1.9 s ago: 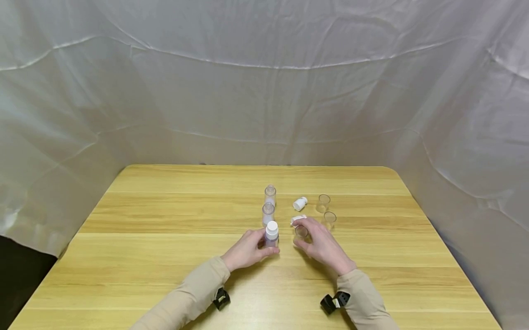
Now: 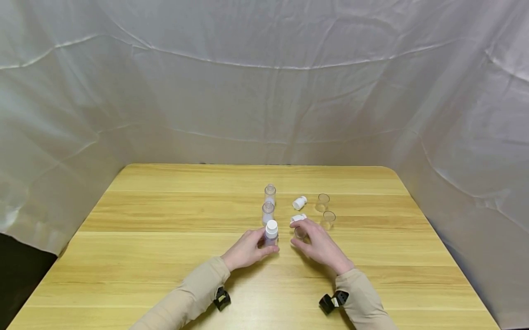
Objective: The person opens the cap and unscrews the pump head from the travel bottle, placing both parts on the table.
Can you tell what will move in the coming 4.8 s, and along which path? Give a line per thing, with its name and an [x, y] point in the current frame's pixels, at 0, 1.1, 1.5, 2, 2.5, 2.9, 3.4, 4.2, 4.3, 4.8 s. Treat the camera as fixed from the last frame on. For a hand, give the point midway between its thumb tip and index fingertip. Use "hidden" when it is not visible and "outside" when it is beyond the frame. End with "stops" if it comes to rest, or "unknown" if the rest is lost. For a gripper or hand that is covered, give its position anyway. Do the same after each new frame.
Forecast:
clear plastic cap: [299, 233] [298, 235] [298, 235] [298, 235] [298, 236] [298, 236] [299, 236] [315, 233] [320, 233] [333, 235]
right hand: [292, 234] [289, 237] [289, 238] [288, 238] [285, 239] [285, 239] [291, 237] [309, 234] [314, 233] [325, 235]

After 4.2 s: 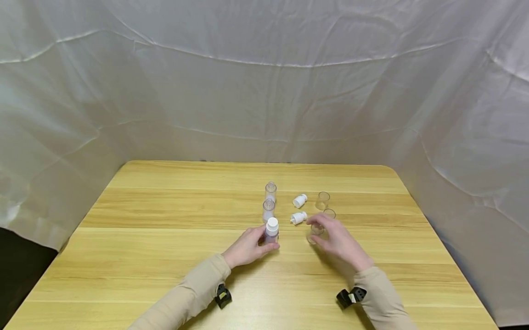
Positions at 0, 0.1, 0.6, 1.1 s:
clear plastic cap: [315, 231] [321, 231] [333, 233] hidden
right hand: [310, 231] [315, 231] [325, 233] [306, 225]

